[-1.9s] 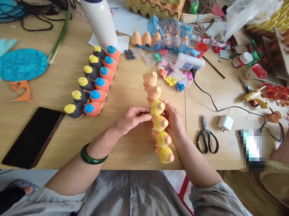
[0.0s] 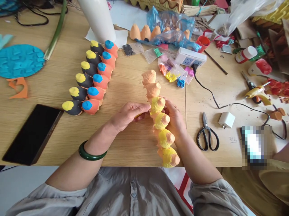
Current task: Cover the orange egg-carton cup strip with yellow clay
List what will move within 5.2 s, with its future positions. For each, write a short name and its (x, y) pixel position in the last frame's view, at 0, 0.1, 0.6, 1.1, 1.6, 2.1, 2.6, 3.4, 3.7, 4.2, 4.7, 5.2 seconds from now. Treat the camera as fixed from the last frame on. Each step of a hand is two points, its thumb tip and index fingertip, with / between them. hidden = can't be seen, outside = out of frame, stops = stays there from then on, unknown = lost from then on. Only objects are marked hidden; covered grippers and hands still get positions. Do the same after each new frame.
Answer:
orange egg-carton cup strip partly covered with yellow clay: (159, 113) (160, 112) (159, 113) (159, 113) (158, 114) (157, 115) (154, 118) (152, 119) (151, 119) (151, 120) (150, 122) (149, 120)
left hand: (153, 105)/(146, 118) (156, 108)/(150, 120) (156, 116)/(146, 121) (156, 114)/(150, 118) (155, 118)/(155, 118) (157, 119)/(157, 115) (150, 104)/(149, 111) (149, 106)/(145, 113) (148, 106)/(144, 111) (149, 106)/(145, 111) (149, 113)/(146, 112) (151, 103)/(150, 108)
right hand: (164, 92)/(159, 101) (165, 92)/(160, 99) (166, 96)/(164, 98) (168, 96)/(166, 97) (166, 97)/(164, 97) (164, 97)/(161, 98) (163, 100)/(159, 98) (152, 108)/(152, 113) (150, 108)/(152, 114) (154, 103)/(154, 115) (149, 106)/(152, 118) (150, 104)/(152, 117)

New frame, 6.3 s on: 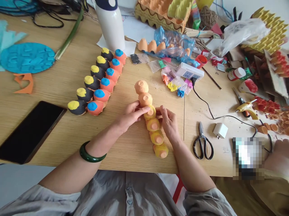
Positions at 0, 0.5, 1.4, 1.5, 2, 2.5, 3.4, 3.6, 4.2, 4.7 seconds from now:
orange egg-carton cup strip partly covered with yellow clay: (151, 118) (144, 117) (144, 121) (144, 121) (144, 121) (144, 121) (144, 121) (144, 121) (144, 121) (144, 119)
small piece of yellow clay: hidden hidden (148, 113) (154, 111) (155, 110) (155, 109) (156, 112) (155, 112) (129, 98) hidden
left hand: (154, 108)/(148, 108) (139, 96)/(129, 107) (140, 96)/(159, 99) (152, 107)/(159, 101) (157, 108)/(155, 108) (156, 107)/(154, 110) (158, 110)/(154, 116) (158, 111)/(154, 118) (133, 93)/(138, 94) (142, 102)/(138, 106)
right hand: (160, 103)/(154, 114) (156, 106)/(153, 109) (150, 117)/(148, 117) (157, 111)/(155, 111) (154, 114)/(154, 108) (154, 114)/(152, 106) (155, 114)/(153, 111) (154, 114)/(153, 114) (157, 107)/(157, 109) (155, 109)/(154, 112)

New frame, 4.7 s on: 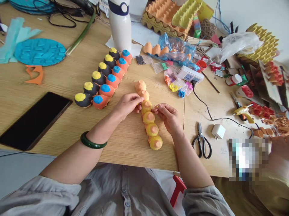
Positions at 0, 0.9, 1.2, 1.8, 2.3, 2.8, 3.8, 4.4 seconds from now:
orange egg-carton cup strip partly covered with yellow clay: (148, 112) (154, 108) (157, 110) (160, 108) (156, 104) (156, 105) (157, 104) (158, 103)
left hand: (145, 99)/(142, 103) (151, 106)/(149, 100) (156, 109)/(150, 104) (160, 111)/(156, 114) (159, 107)/(155, 109) (160, 106)/(154, 110) (157, 109)/(155, 106) (158, 111)/(159, 107)
right hand: (158, 105)/(156, 109) (167, 100)/(165, 106) (173, 99)/(170, 105) (173, 100)/(171, 103) (161, 109)/(158, 105) (158, 110)/(153, 108) (160, 109)/(155, 106) (162, 103)/(157, 107)

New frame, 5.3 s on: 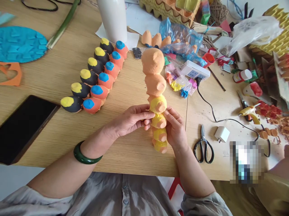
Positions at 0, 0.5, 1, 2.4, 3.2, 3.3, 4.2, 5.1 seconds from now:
orange egg-carton cup strip partly covered with yellow clay: (158, 112) (156, 114) (160, 111) (156, 114) (162, 110) (162, 110) (163, 108) (155, 117)
left hand: (158, 115)/(158, 113) (158, 117)/(153, 119) (161, 123)/(158, 121) (158, 117)/(154, 119) (160, 113)/(149, 124) (161, 116)/(151, 125) (159, 115)/(156, 122) (159, 123)/(156, 120)
right hand: (164, 109)/(160, 106) (161, 111)/(158, 107) (163, 109)/(159, 109) (162, 112)/(159, 108) (165, 109)/(160, 108) (165, 108)/(160, 108) (173, 107)/(168, 104) (164, 119)/(159, 110)

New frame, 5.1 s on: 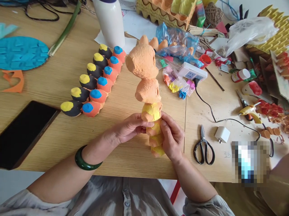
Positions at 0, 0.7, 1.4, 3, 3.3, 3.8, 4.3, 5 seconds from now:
orange egg-carton cup strip partly covered with yellow clay: (153, 119) (159, 115) (158, 115) (137, 118) (137, 118) (135, 101) (136, 100) (136, 97)
small piece of yellow clay: hidden hidden hidden (150, 114) (156, 111) (165, 107) (164, 119) (163, 134)
left hand: (156, 124)/(154, 122) (158, 119)/(155, 127) (156, 117)/(152, 126) (139, 96)/(138, 111) (137, 94)/(138, 109) (139, 99)/(137, 105) (139, 96)/(141, 102) (139, 95)/(141, 99)
right hand: (162, 121)/(157, 112) (164, 112)/(160, 110) (164, 113)/(160, 111) (153, 118)/(147, 112) (150, 117)/(146, 118) (164, 106)/(165, 106) (159, 117)/(158, 116) (162, 134)/(160, 134)

